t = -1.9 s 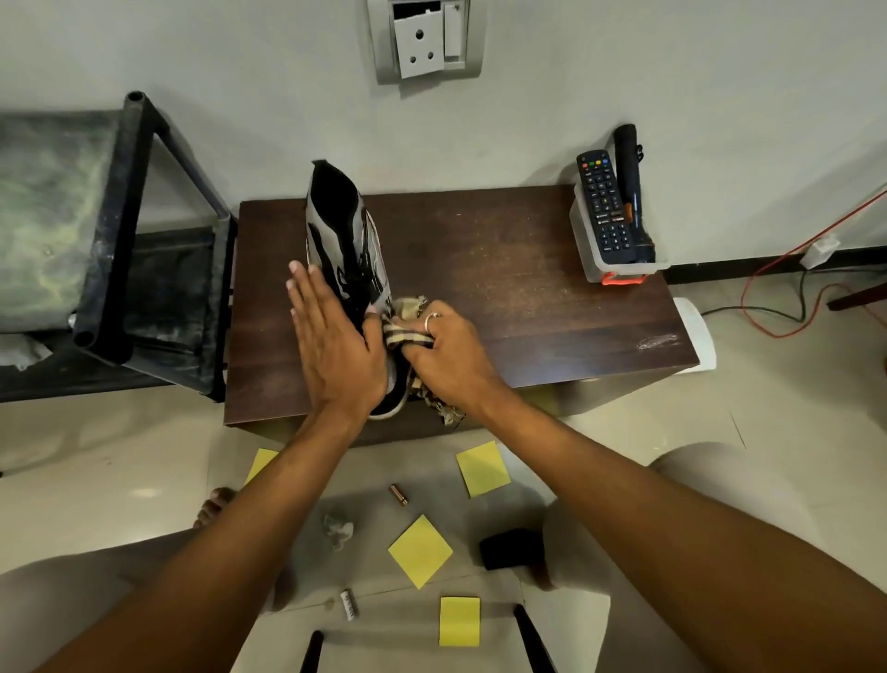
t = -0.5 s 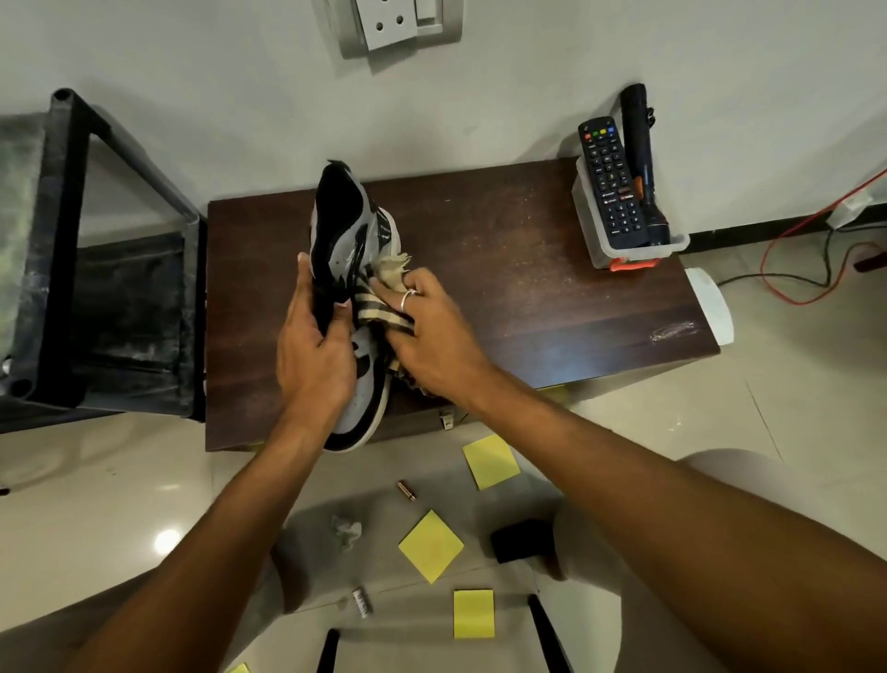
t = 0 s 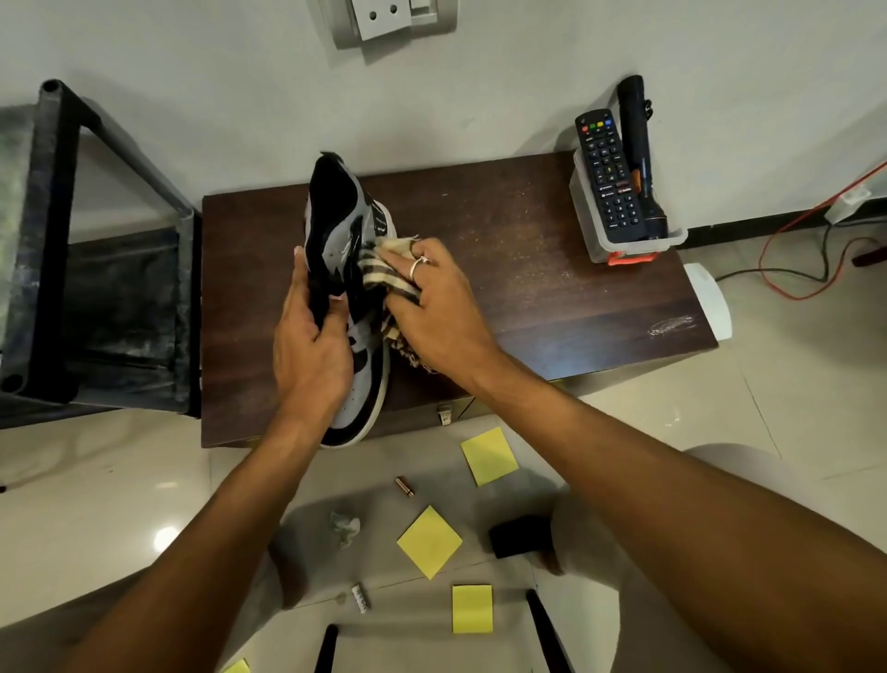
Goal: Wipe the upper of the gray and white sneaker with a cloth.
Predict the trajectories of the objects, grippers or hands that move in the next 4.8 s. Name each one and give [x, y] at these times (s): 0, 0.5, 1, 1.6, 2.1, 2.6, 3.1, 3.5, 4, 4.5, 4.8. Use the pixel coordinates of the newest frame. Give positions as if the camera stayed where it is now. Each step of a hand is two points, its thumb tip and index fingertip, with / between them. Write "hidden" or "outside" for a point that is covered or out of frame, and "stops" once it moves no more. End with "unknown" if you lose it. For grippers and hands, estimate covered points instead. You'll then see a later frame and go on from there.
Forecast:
gray, black and white sneaker: [351, 294] [350, 293] [346, 294] [357, 299] [349, 295] [346, 317] [345, 306] [348, 312] [343, 307] [354, 305] [359, 302]
beige and black checked cloth: [391, 278] [381, 255] [377, 293] [382, 250] [383, 245] [360, 271] [367, 259] [365, 280] [367, 285] [384, 266] [393, 300]
left hand: [335, 287]/[306, 251] [345, 279]/[313, 239] [343, 283]/[321, 243] [353, 244]/[327, 212] [321, 239]/[336, 222] [319, 249]/[342, 233] [319, 248]/[339, 227] [321, 249]/[338, 226] [322, 250]/[339, 227] [331, 252]/[340, 223] [339, 254]/[328, 225]
right hand: [390, 293]/[379, 255] [377, 273]/[374, 225] [378, 299]/[367, 295] [383, 264]/[373, 237] [383, 262]/[374, 227] [371, 298]/[346, 257] [371, 271]/[364, 238] [368, 295]/[347, 291] [379, 306]/[350, 280] [384, 290]/[371, 253] [399, 308]/[391, 315]

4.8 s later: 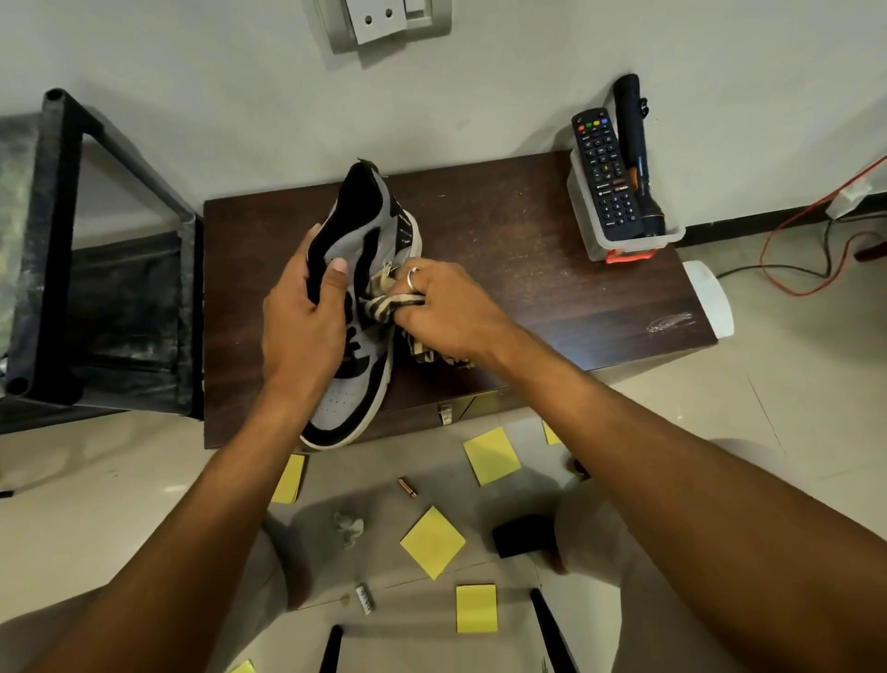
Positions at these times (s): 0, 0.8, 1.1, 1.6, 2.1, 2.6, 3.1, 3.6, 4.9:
beige and black checked cloth: [392, 300] [385, 291] [380, 299] [402, 343] [389, 343] [381, 360] [424, 283] [397, 341] [383, 347]
left hand: [338, 255]/[328, 227] [330, 262]/[330, 243] [329, 264]/[329, 244] [327, 259]/[326, 242] [329, 261]/[326, 243] [330, 264]/[327, 248] [398, 312]/[336, 254] [365, 291]/[330, 256] [343, 283]/[333, 274]
right hand: [399, 308]/[391, 315] [393, 297]/[380, 293] [380, 315]/[360, 294] [414, 365]/[396, 345] [389, 359]/[372, 328] [375, 368]/[365, 346] [429, 281]/[421, 256] [393, 359]/[390, 347] [382, 354]/[364, 327]

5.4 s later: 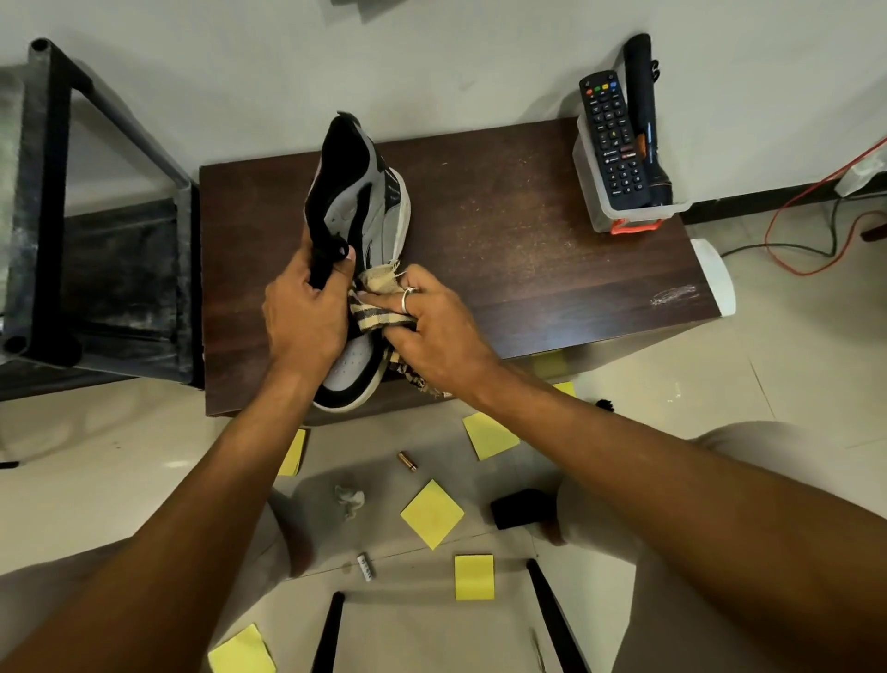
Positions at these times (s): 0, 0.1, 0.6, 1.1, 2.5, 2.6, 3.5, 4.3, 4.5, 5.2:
gray, black and white sneaker: [359, 260] [359, 258] [358, 260] [357, 260] [338, 272] [338, 274] [343, 272] [336, 303] [336, 311] [335, 317]
beige and black checked cloth: [381, 308] [387, 309] [385, 312] [392, 311] [368, 219] [360, 229] [389, 265] [406, 249] [401, 262] [397, 251]
left hand: [344, 248]/[334, 239] [342, 246]/[330, 238] [341, 247]/[330, 235] [341, 246]/[325, 227] [322, 204]/[307, 178] [315, 208]/[303, 180] [318, 205]/[303, 172] [375, 214]/[308, 187] [371, 217]/[321, 178] [353, 218]/[317, 180]
right hand: [383, 321]/[362, 287] [392, 322]/[370, 291] [388, 326]/[369, 298] [394, 314]/[382, 322] [375, 248]/[369, 189] [362, 258]/[347, 206] [391, 269]/[388, 281] [402, 262]/[391, 242] [397, 278]/[383, 268] [395, 250]/[387, 219]

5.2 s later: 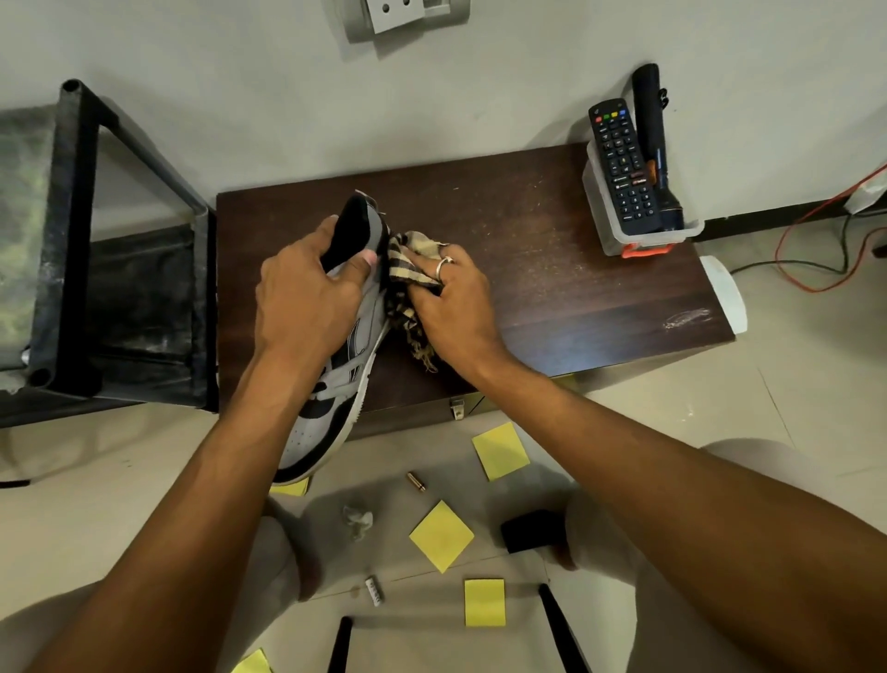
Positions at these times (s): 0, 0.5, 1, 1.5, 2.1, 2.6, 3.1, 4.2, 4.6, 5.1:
beige and black checked cloth: [410, 278] [406, 262] [408, 260] [392, 316] [398, 263] [414, 261] [418, 274] [414, 267] [388, 276] [398, 280]
left hand: [368, 248]/[333, 210] [362, 245]/[336, 206] [349, 242]/[340, 209] [335, 237]/[325, 209] [348, 243]/[336, 210] [350, 245]/[334, 208] [343, 242]/[338, 203] stops
right hand: [408, 277]/[400, 247] [411, 268]/[401, 246] [410, 266]/[403, 248] [386, 319]/[387, 318] [402, 264]/[392, 238] [421, 256]/[408, 241] [424, 278]/[409, 272] [422, 265]/[410, 246] [388, 301]/[376, 276] [397, 296]/[388, 281]

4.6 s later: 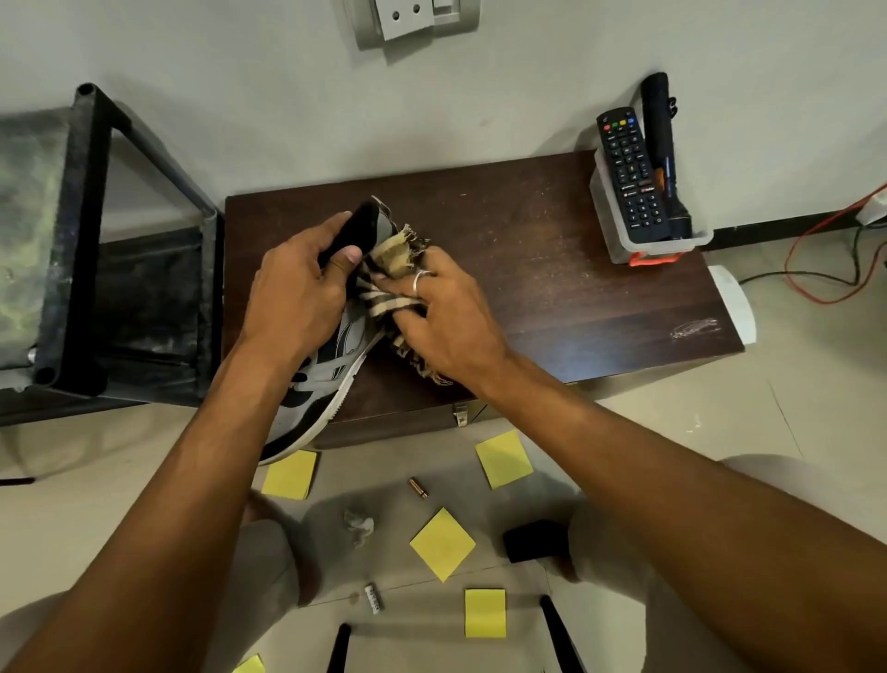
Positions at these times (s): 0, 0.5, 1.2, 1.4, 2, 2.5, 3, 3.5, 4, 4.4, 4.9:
gray, black and white sneaker: [341, 337] [341, 337] [343, 326] [345, 323] [351, 302] [365, 281] stops
beige and black checked cloth: [394, 280] [403, 284] [445, 296] [443, 268] [480, 277] [457, 284] [448, 347] [461, 332] [440, 326] [426, 324] [458, 283]
left hand: [351, 244]/[348, 206] [350, 244]/[349, 205] [352, 242]/[356, 204] [362, 242]/[370, 204] [389, 251]/[415, 237] [436, 304]/[423, 240] [405, 322]/[421, 240] [403, 327]/[420, 232] [402, 324]/[421, 228] [396, 314]/[423, 230] [384, 308]/[420, 230]
right hand: [392, 305]/[381, 280] [402, 300]/[393, 285] [451, 280]/[446, 286] [446, 256]/[432, 247] [492, 259]/[475, 247] [467, 279]/[448, 279] [459, 335]/[449, 350] [466, 315]/[452, 322] [439, 348]/[436, 321] [422, 332]/[422, 308] [466, 284]/[448, 268]

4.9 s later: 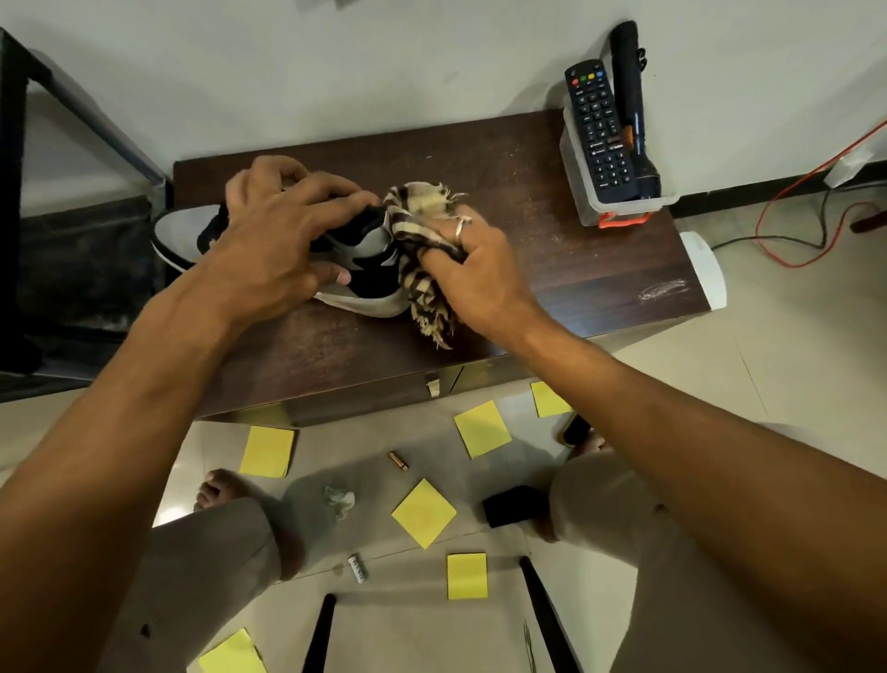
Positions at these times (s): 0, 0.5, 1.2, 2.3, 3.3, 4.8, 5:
gray, black and white sneaker: [316, 250] [309, 227] [298, 222] [302, 240] [307, 238] stops
beige and black checked cloth: [420, 247] [396, 234] [367, 258] [351, 259] [362, 236] [402, 283] [393, 294]
left hand: [345, 275]/[377, 190] [325, 255]/[368, 197] [313, 220]/[249, 176] [290, 178]/[287, 177] [279, 178]/[288, 172] [354, 281]/[266, 251] [337, 278]/[284, 257]
right hand: [429, 248]/[409, 231] [407, 249]/[386, 213] [374, 271]/[353, 247] [363, 272]/[336, 249] [370, 231]/[352, 220] [408, 275]/[392, 291] [400, 287]/[392, 302]

